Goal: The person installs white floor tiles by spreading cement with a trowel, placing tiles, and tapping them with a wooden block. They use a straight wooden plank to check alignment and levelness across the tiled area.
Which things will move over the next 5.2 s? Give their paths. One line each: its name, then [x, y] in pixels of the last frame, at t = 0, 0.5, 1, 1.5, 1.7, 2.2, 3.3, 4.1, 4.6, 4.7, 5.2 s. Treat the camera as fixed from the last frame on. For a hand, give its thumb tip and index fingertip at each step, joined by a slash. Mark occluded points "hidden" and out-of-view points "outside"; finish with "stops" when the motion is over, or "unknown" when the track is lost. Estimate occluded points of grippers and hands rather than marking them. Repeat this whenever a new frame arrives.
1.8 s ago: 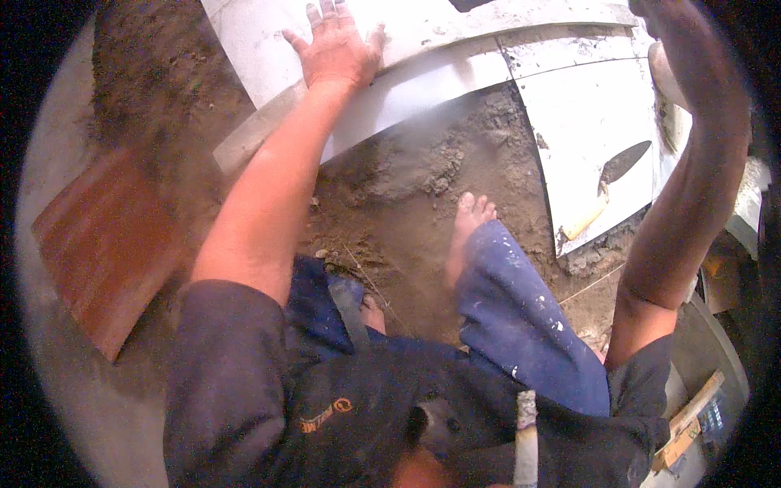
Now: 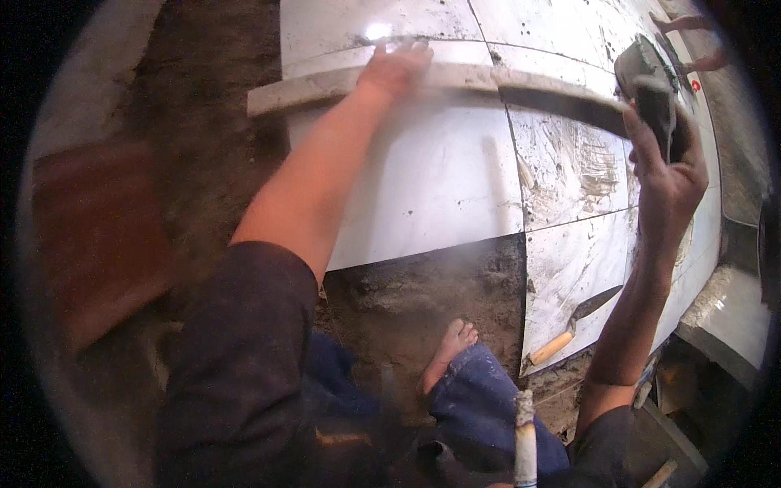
hammer with wooden handle: [600, 113] [507, 39] [614, 215] [586, 315] [581, 318] [521, 319] [211, 89] [328, 268] [548, 234] [525, 230] [528, 182]
long straight wooden plank: [458, 83] [456, 74] [444, 77] [501, 98] stops
left hand: [444, 100]/[426, 51] [443, 93]/[423, 45] [427, 96]/[414, 36] [504, 237]/[519, 206] [486, 267]/[501, 228] [451, 235]/[453, 194] [428, 221]/[407, 180] [425, 239]/[415, 194] [415, 239]/[388, 194] [416, 249]/[389, 203] outside
right hand: [636, 120]/[653, 102] outside [644, 210]/[654, 197] [610, 334]/[612, 327] [605, 344]/[608, 337] [542, 353]/[537, 350] [235, 57]/[234, 24] [372, 292]/[361, 244] [551, 266]/[567, 232] [531, 262]/[547, 234] [526, 213]/[539, 191]

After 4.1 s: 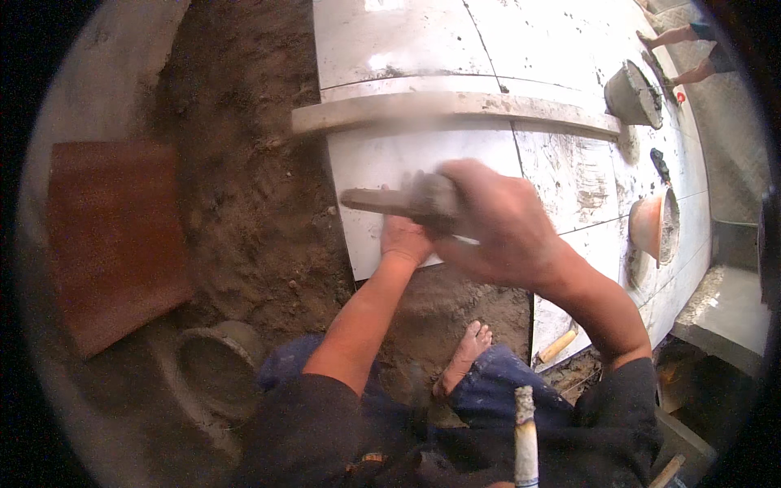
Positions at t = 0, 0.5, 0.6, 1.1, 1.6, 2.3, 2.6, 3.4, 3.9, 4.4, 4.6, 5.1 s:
hammer with wooden handle: [409, 201] [549, 197] [532, 197] [531, 164] [545, 209] hidden hidden hidden [104, 123] [166, 81] [172, 113] [210, 95]
left hand: [446, 223]/[437, 185] [436, 226]/[413, 187] [438, 233]/[415, 194] outside outside unknown
right hand: [438, 223]/[439, 179] [554, 221]/[563, 195] [539, 220]/[548, 200] [532, 184]/[539, 171] [539, 225]/[551, 207] outside [260, 396]/[289, 415] [225, 132]/[236, 201] [113, 86]/[103, 145] [122, 125]/[124, 122] [127, 152]/[133, 143] [176, 124]/[180, 114]

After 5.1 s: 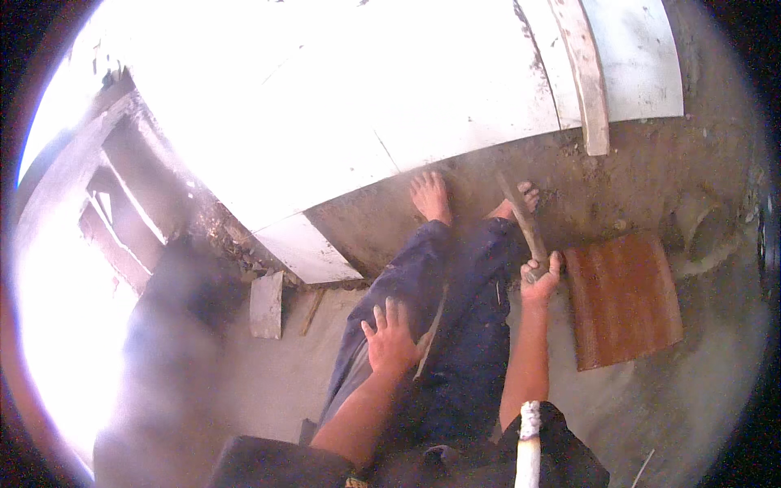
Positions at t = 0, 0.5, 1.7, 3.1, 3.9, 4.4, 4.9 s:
hammer with wooden handle: [526, 228] [471, 249] hidden [597, 325] [526, 348] [517, 370] [545, 376]
lit cigarette: [528, 447] [528, 447] [528, 447] [528, 447] [528, 447] outside [570, 452]
left hand: [431, 334]/[399, 303] [431, 336]/[400, 303] [460, 331]/[426, 313] [381, 330]/[357, 315] [219, 381]/[209, 348] unknown
right hand: [558, 253]/[546, 251] [491, 260]/[494, 258] [308, 128]/[306, 119] [586, 338]/[608, 322] [503, 357]/[531, 341] [496, 375]/[522, 366] [542, 382]/[563, 374]

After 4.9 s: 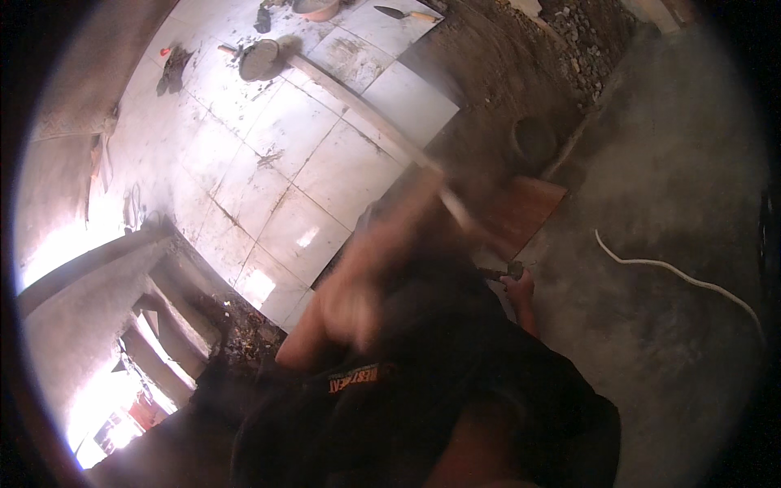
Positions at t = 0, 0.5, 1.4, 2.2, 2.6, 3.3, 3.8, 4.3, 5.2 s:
hammer with wooden handle: [505, 273] [517, 224] [530, 130] [490, 148] [471, 129] [438, 107] [442, 107] [457, 111] [468, 101]
long straight wooden plank: [360, 107] [360, 107] [360, 107] [380, 116] [387, 97] [390, 94] [391, 90] [394, 84] [388, 89]
left hand: [378, 319]/[459, 212] [346, 257]/[328, 260] [399, 139]/[367, 147] [364, 95]/[338, 100] [368, 65]/[341, 72] [365, 58]/[342, 68] [373, 58]/[346, 67] stops
right hand: [505, 277]/[520, 269] [512, 280]/[524, 273] [538, 140]/[542, 130] [502, 145]/[505, 145] [482, 130]/[485, 124] [438, 113]/[438, 105] [444, 112]/[447, 105] [463, 117]/[465, 108] [470, 108]/[473, 99]

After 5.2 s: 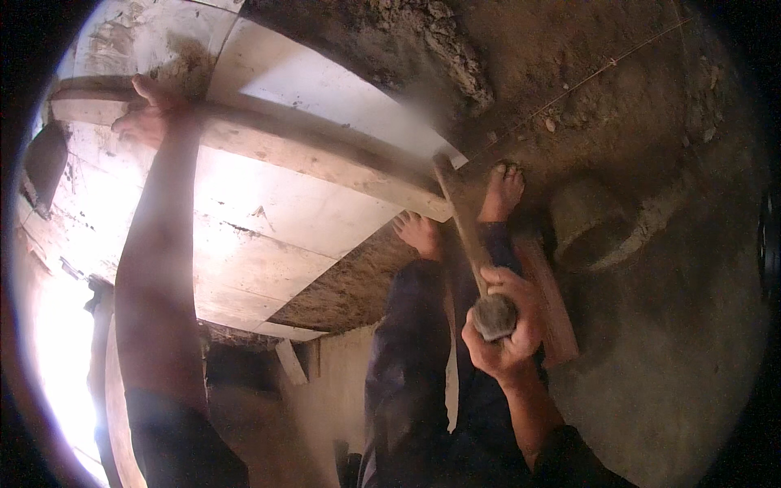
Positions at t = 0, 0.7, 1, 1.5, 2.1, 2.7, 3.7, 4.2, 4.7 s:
hammer with wooden handle: [472, 250] [470, 251] [466, 249] [436, 243] [458, 251] [489, 263] [480, 265] [590, 207] [600, 162]
long straight wooden plank: [226, 132] [220, 139] [222, 132] [226, 134] [264, 134] [246, 135] [244, 139] [224, 141] [219, 144]
left hand: [143, 65]/[112, 141] [148, 64]/[114, 131] [147, 69]/[121, 126] [143, 66]/[116, 123] [151, 51]/[116, 102] [156, 62]/[137, 59] [154, 42]/[118, 86] [142, 72]/[120, 130] [163, 75]/[133, 127]
right hand: [465, 318]/[488, 288] [470, 317]/[490, 292] [470, 314]/[488, 293] [442, 312]/[456, 290] [464, 317]/[480, 290] [490, 316]/[509, 294] [466, 333]/[489, 301] [577, 205]/[606, 194] outside

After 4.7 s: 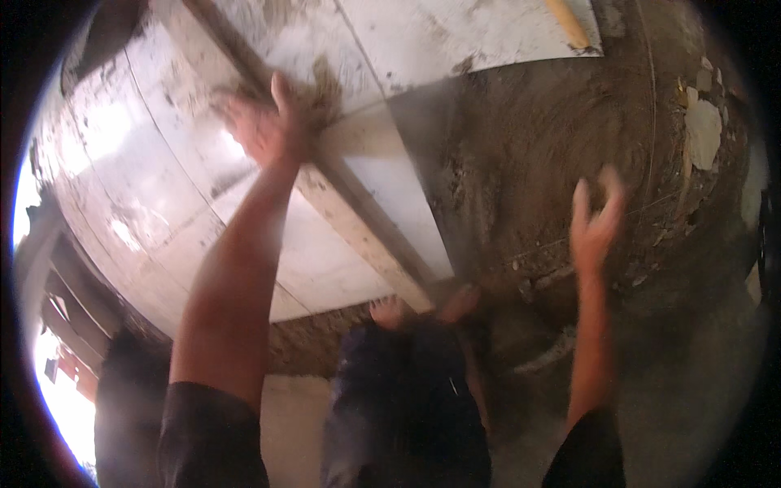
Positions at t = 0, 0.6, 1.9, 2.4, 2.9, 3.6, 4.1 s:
trowel with yellow handle: [559, 12] [556, 120] [501, 235] [571, 251] [494, 359] [263, 274] [310, 293]
lit cigarette: hidden hidden hidden hidden [304, 440] [357, 436] [356, 431]
left hand: [285, 76]/[215, 93] [279, 70]/[213, 88] [257, 72]/[205, 81] [246, 128]/[208, 120] [315, 437]/[296, 434] [387, 439]/[354, 430] [385, 437]/[355, 430]
right hand: [582, 189]/[605, 171] [545, 153]/[562, 156] [536, 261]/[543, 246] [570, 280]/[579, 277] [486, 363]/[495, 359] [274, 298]/[288, 292] [335, 336]/[347, 314]

